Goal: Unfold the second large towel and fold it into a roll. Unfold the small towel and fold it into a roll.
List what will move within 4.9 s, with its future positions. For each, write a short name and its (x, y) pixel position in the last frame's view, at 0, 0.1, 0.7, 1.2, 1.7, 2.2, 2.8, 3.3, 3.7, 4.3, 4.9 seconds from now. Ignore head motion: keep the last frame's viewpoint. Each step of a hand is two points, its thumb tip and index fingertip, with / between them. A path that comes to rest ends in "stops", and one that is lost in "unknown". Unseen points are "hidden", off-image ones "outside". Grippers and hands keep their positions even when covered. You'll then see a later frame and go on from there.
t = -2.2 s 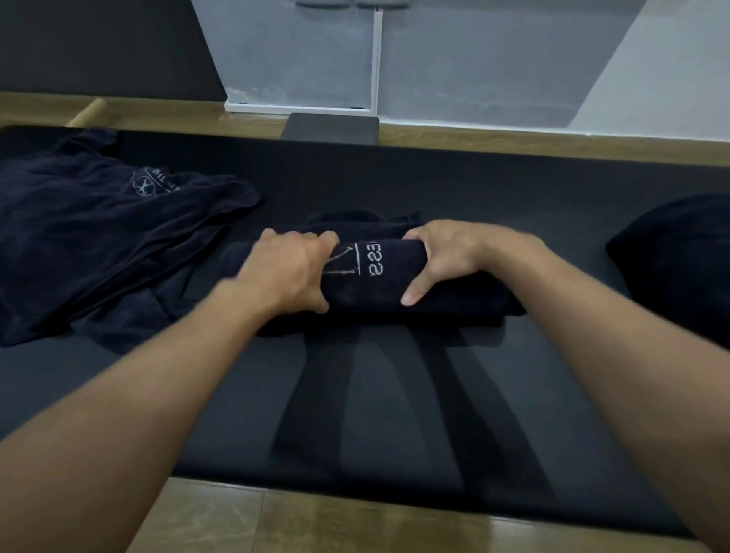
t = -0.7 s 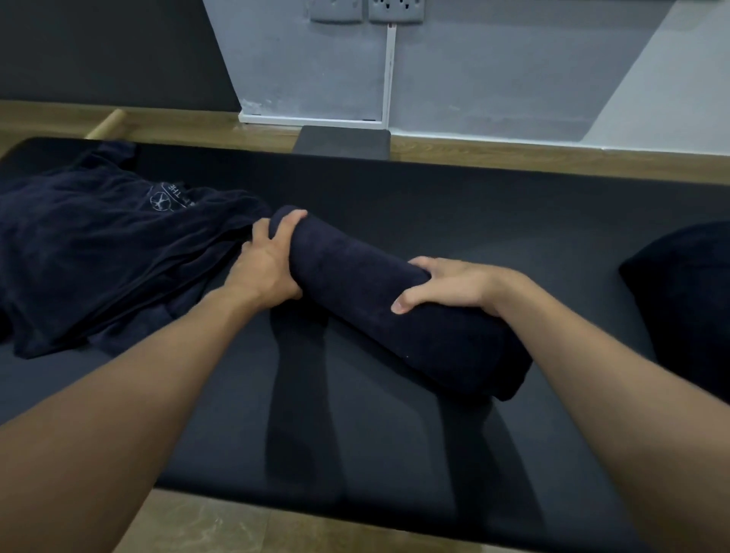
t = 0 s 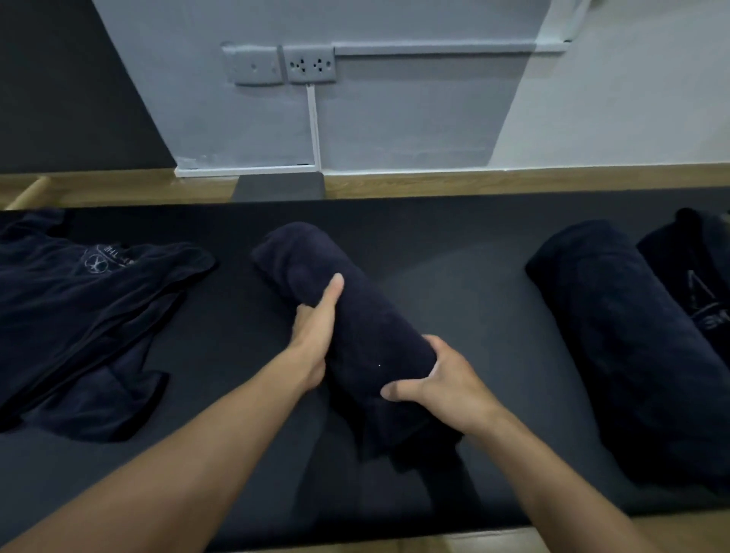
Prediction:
large navy towel: (356, 336) (381, 339) (546, 347) (556, 340) (588, 339) (589, 331) (556, 281) stops
small navy towel with logo: (103, 399) (103, 399) (103, 399) (103, 399) (103, 399) (103, 399) (103, 399) (95, 383) (69, 392) outside hidden
left hand: (340, 271)/(332, 298) (389, 273)/(374, 295) (605, 340)/(541, 323) (608, 353)/(542, 316) (646, 345)/(579, 316) (638, 348)/(586, 326) (365, 286)/(372, 285) (129, 406)/(104, 383) (107, 384)/(93, 377) outside outside
right hand: (382, 393)/(401, 347) (412, 391)/(424, 356) (593, 391)/(617, 341) (599, 393)/(624, 336) (625, 396)/(668, 340) (626, 388)/(679, 325) (364, 326)/(355, 258) (137, 388)/(132, 359) (117, 366)/(102, 372) (48, 62)/(76, 57) outside

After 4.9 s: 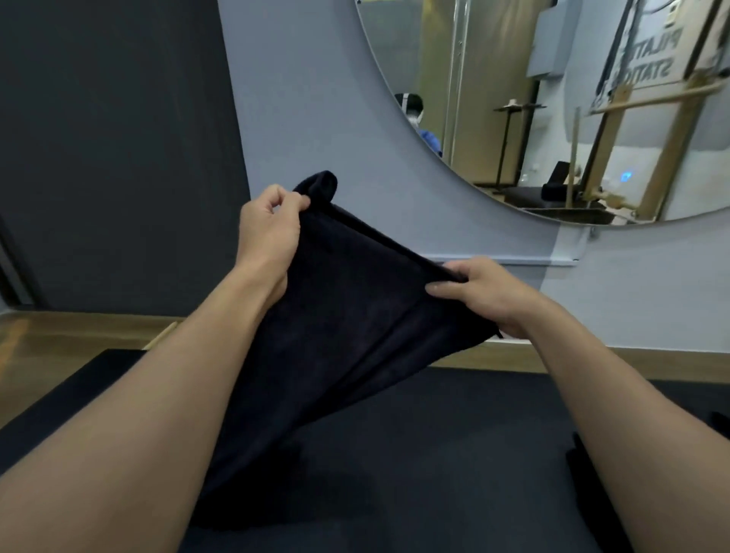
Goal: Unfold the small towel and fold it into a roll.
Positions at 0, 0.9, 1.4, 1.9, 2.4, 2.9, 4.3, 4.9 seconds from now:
small navy towel with logo: (336, 325) (475, 268) (467, 112) (466, 271) (447, 489) (446, 449) (437, 446) (441, 458)
left hand: (311, 192)/(297, 210) (381, 168)/(382, 167) outside (317, 155)/(311, 188) (360, 399)/(357, 399) (379, 363)/(383, 366) (378, 446)/(373, 453) (370, 451)/(373, 452)
right hand: (433, 277)/(431, 283) (579, 164)/(570, 166) outside (605, 134)/(595, 149) (533, 408)/(529, 429) (518, 386)/(516, 395) (508, 477)/(500, 454) (543, 476)/(532, 469)

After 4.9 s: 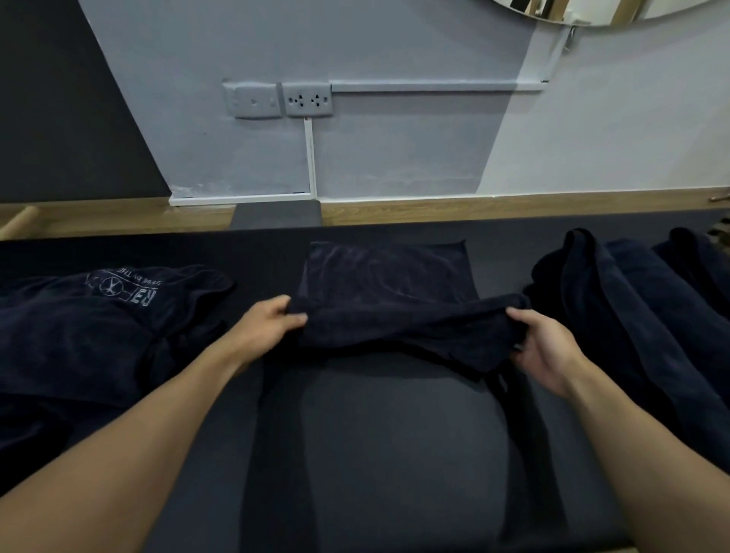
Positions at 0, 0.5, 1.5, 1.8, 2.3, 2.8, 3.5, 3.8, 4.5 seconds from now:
small navy towel with logo: (394, 308) (391, 326) (387, 330) (385, 232) (378, 78) (359, 347) (365, 343) (361, 313) (360, 312)
left hand: (307, 318)/(311, 318) (298, 380)/(283, 388) (274, 342)/(268, 324) (262, 183)/(262, 155) (171, 70)/(174, 17) (238, 433)/(258, 423) (249, 369)/(265, 360) (255, 282)/(262, 275) (343, 292)/(336, 270)
right hand: (504, 313)/(493, 308) (503, 357)/(499, 372) (504, 355)/(512, 347) (504, 177)/(521, 156) (537, 72)/(543, 48) (492, 417)/(492, 398) (492, 344)/(477, 331) (454, 268)/(462, 277) (361, 290)/(366, 268)

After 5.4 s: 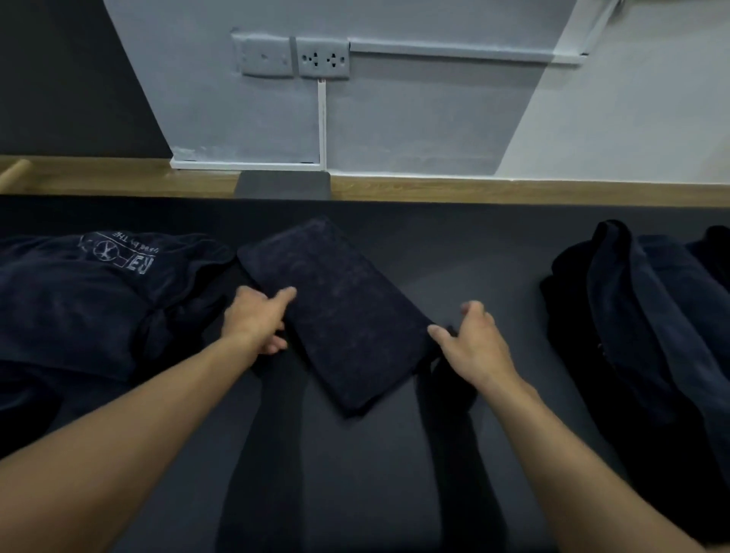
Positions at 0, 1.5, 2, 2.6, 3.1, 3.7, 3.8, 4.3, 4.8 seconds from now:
small navy towel with logo: (340, 314) (299, 355) (298, 365) (300, 365) (299, 357) (294, 359) (288, 361) (295, 358) (295, 358)
left hand: (290, 289)/(269, 301) (253, 407)/(253, 408) (258, 417)/(257, 407) (257, 415)/(275, 400) (267, 428)/(265, 393) (272, 397)/(265, 366) (266, 373)/(262, 368) (270, 383)/(267, 358) (264, 346)/(261, 333)
right hand: (428, 329)/(459, 317) (354, 389)/(369, 408) (375, 407)/(351, 398) (354, 394)/(346, 385) (351, 410)/(350, 375) (333, 354)/(337, 347) (332, 355)/(336, 347) (328, 353)/(334, 342) (330, 342)/(336, 337)

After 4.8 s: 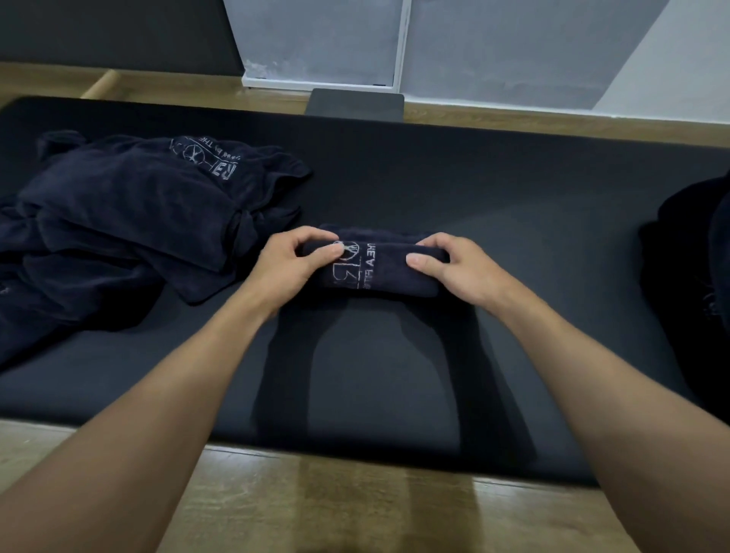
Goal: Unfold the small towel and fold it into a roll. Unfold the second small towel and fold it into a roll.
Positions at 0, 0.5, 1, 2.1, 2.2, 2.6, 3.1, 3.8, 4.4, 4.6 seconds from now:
small navy towel with logo: (374, 265) (369, 256) (375, 244) (629, 247) (632, 249) (640, 248) (618, 251) stops
small navy towel with logo: (157, 205) (157, 205) (157, 205) (157, 205) (157, 205) (157, 205) (157, 205) (157, 205) (132, 184) (142, 177)
left hand: (344, 252)/(341, 240) (346, 226)/(330, 235) (345, 261)/(347, 213) (651, 221)/(617, 238) (656, 219)/(621, 243) (670, 234)/(636, 242) (608, 212)/(594, 253) (207, 206)/(174, 203) (212, 215)/(210, 219) (201, 135)/(202, 147)
right hand: (407, 257)/(412, 254) (403, 283)/(409, 236) (397, 265)/(401, 227) (673, 261)/(644, 279) (678, 258)/(643, 281) (699, 273)/(615, 296) (627, 227)/(560, 262) (219, 209)/(237, 193) (235, 213)/(231, 214) (204, 164)/(209, 136)

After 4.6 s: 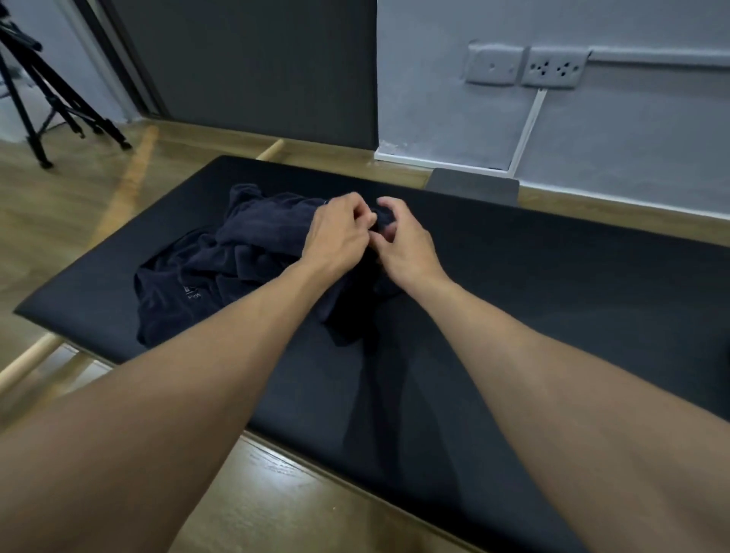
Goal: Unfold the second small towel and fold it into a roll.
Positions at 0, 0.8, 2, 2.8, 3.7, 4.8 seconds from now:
small navy towel with logo: (331, 239) (584, 255) (539, 219) (566, 248) outside (578, 268)
left hand: (369, 212)/(368, 220) (465, 111)/(459, 120) (502, 91)/(517, 102) (443, 176)/(433, 173) outside (479, 159)/(487, 168)
right hand: (365, 232)/(371, 211) outside (609, 107)/(633, 27) (717, 146)/(719, 168) unknown

